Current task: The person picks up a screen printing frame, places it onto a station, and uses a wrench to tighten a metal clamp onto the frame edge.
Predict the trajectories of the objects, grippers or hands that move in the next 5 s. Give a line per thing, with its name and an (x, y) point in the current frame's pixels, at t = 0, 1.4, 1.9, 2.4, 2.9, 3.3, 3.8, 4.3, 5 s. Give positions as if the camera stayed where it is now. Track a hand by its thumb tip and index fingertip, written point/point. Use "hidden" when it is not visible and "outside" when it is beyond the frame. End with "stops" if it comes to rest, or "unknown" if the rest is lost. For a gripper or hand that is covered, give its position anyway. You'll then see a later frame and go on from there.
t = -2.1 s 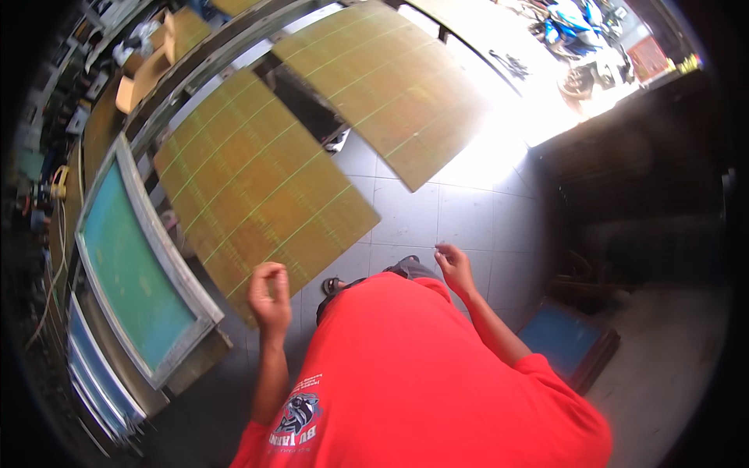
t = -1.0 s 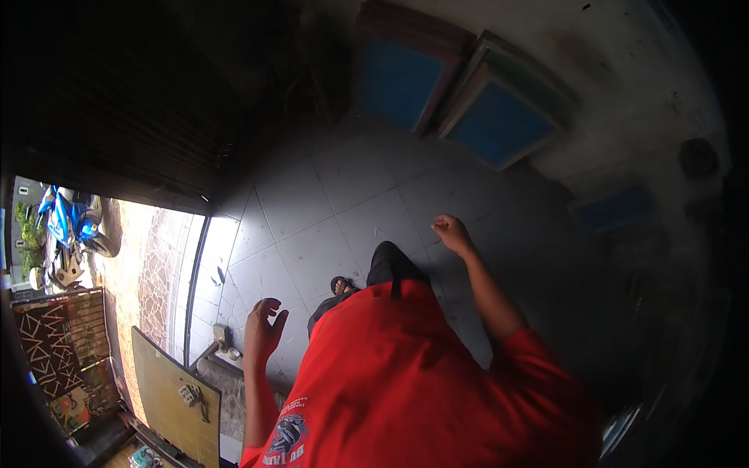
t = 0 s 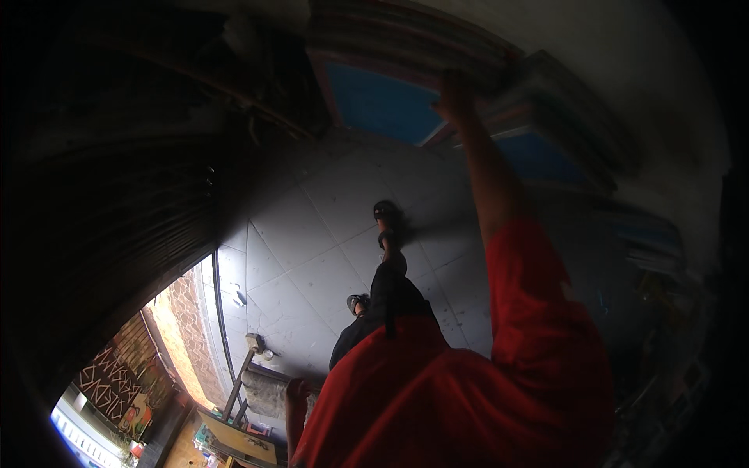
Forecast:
blue mesh screen printing frame: (384, 103) (214, 338) (225, 390) (306, 389) (420, 465) outside (479, 466) outside outside
left hand: (305, 382)/(308, 382) (171, 466)/(163, 446) (286, 458)/(279, 451) (409, 405)/(410, 399) (500, 460)/(502, 451) (539, 444)/(547, 442) (528, 440)/(534, 439) (528, 440)/(535, 438) (450, 394)/(443, 392)
right hand: (433, 98)/(443, 77) (345, 255)/(350, 251) (291, 302)/(283, 306) (274, 226)/(283, 246) (368, 421)/(357, 422) (461, 456)/(454, 455) (467, 452)/(456, 452) (473, 454)/(456, 459) (443, 294)/(438, 283)

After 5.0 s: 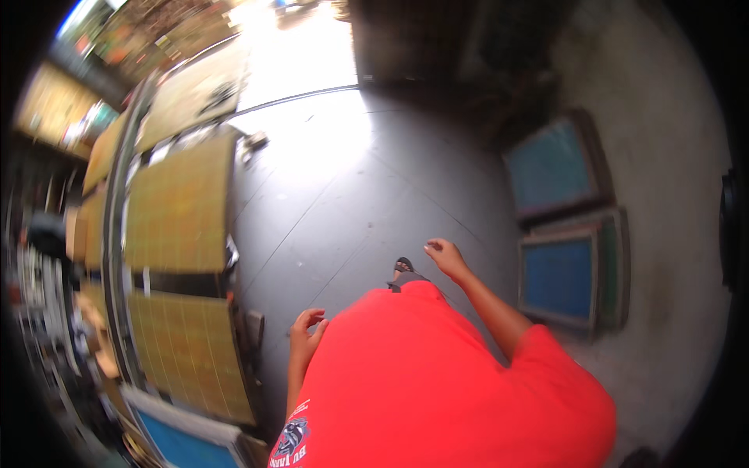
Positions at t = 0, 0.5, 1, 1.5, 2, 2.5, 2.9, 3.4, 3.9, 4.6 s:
pink-stained teal screen printing frame: (550, 170) (550, 170) (550, 170) (561, 173) (550, 178) (525, 119) (482, 70) (246, 39) (173, 228) (195, 229)
left hand: (323, 321)/(320, 312) (301, 221)/(299, 222) (327, 96)/(325, 101) (348, 108)/(346, 112) (382, 91)/(381, 94) (511, 143)/(517, 122) (424, 93)/(416, 77) (285, 147)/(280, 156) (212, 304)/(223, 306) (196, 297)/(207, 313)
right hand: (424, 250)/(427, 244) (481, 246)/(482, 250) (560, 193)/(570, 202) (601, 181)/(609, 179) (579, 187)/(586, 186) (545, 80)/(544, 91) outside/(484, 3) unknown

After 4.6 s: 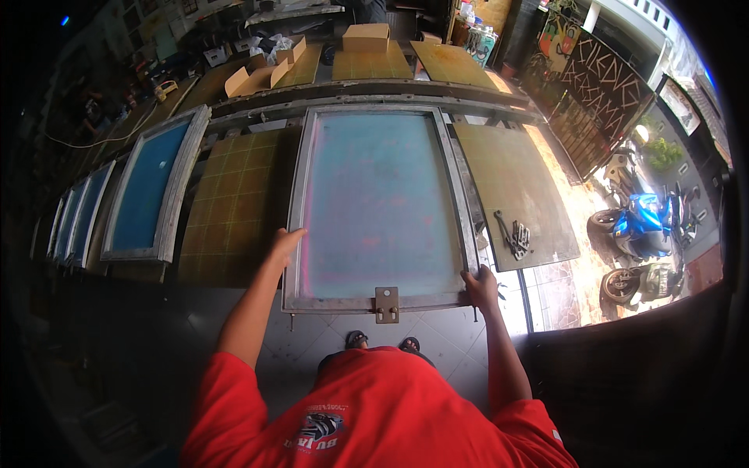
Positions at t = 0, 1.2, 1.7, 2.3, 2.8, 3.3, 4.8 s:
open-ended metal wrench: (504, 232) (504, 232) (504, 232) (504, 232) (504, 232) (500, 228) (403, 310)
left hand: (307, 230)/(291, 232) (317, 221)/(301, 223) (321, 221)/(301, 223) (309, 273)/(302, 272) (300, 274)/(298, 273) (312, 302)/(297, 287) (395, 291)/(395, 294)
right hand: (464, 273)/(476, 278) (465, 256)/(476, 261) (463, 259)/(474, 263) (466, 261)/(475, 256) (497, 255)/(505, 250) (501, 232)/(508, 232) (405, 321)/(402, 294)

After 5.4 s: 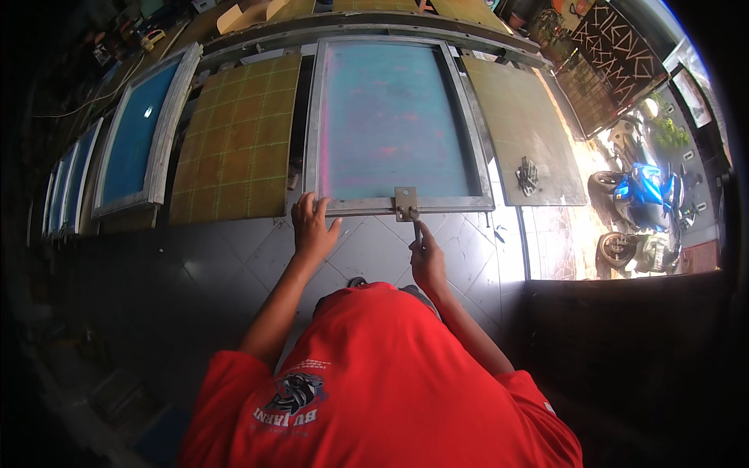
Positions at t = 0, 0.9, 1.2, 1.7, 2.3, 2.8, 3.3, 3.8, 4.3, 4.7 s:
open-ended metal wrench: (418, 234) (404, 228) (404, 228) (434, 216) (396, 235) (395, 235) (381, 226) (381, 224) (426, 223) (415, 202)
left hand: (337, 219)/(329, 199) (340, 218)/(326, 201) (337, 219)/(326, 201) (338, 218)/(325, 200) (339, 220)/(325, 202) (339, 218)/(326, 200) (337, 217)/(325, 200) (337, 218)/(324, 201) (337, 219)/(324, 202) (378, 217)/(375, 203)
right hand: (417, 245)/(419, 223) (396, 233)/(398, 233) (399, 229)/(391, 231) (434, 220)/(433, 227) (389, 240)/(385, 245) (389, 236)/(385, 240) (378, 225)/(374, 228) (376, 221)/(369, 223) (423, 227)/(426, 236) (408, 210)/(419, 210)

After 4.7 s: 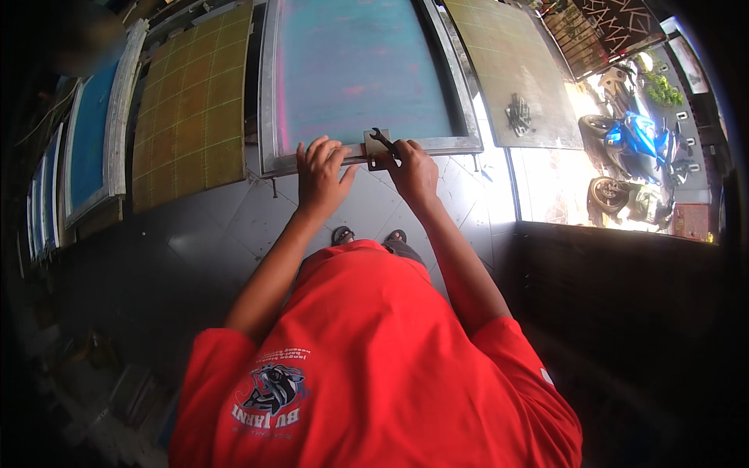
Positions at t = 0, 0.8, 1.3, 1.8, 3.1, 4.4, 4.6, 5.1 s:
open-ended metal wrench: (390, 147) (386, 143) (389, 147) (386, 147) (390, 146) (390, 143) (389, 142) (370, 146)
left hand: (350, 167)/(344, 151) (372, 160)/(369, 155) (374, 160)/(372, 152) (373, 160)/(370, 154) (372, 160)/(369, 153) (379, 174)/(361, 128) (378, 173)/(363, 129) (378, 171)/(362, 134)
right hand: (384, 155)/(396, 154) (388, 157)/(390, 143) (389, 160)/(392, 144) (388, 158)/(390, 144) (390, 157)/(393, 137) (390, 157)/(390, 137) (389, 157)/(391, 137) (373, 160)/(373, 141)

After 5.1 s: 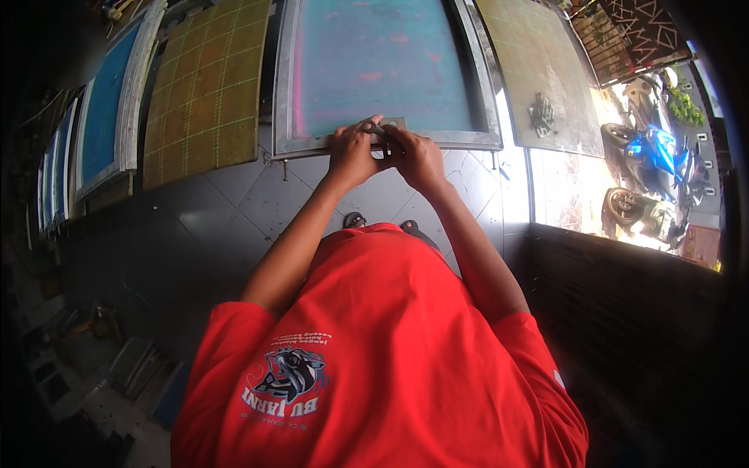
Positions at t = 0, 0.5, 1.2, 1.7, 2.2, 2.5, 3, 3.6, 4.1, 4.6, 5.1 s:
open-ended metal wrench: (386, 135) (424, 138) (416, 157) (404, 154) (416, 145) (403, 149) (426, 138) (395, 135) (416, 144) (419, 145) (423, 144)
left hand: (393, 160)/(379, 121) (397, 163)/(383, 117) (398, 163)/(381, 116) (398, 164)/(381, 116) (397, 163)/(379, 115) (396, 163)/(380, 116) (396, 163)/(382, 116) (396, 157)/(380, 120) (396, 163)/(380, 117) (389, 147)/(385, 138) (388, 159)/(386, 126)
right hand: (388, 149)/(389, 129) (419, 146)/(426, 138) (429, 169)/(429, 156) (417, 170)/(415, 158) (423, 163)/(423, 152) (415, 166)/(414, 158) (420, 149)/(427, 148) (389, 148)/(398, 141) (404, 151)/(414, 152) stops

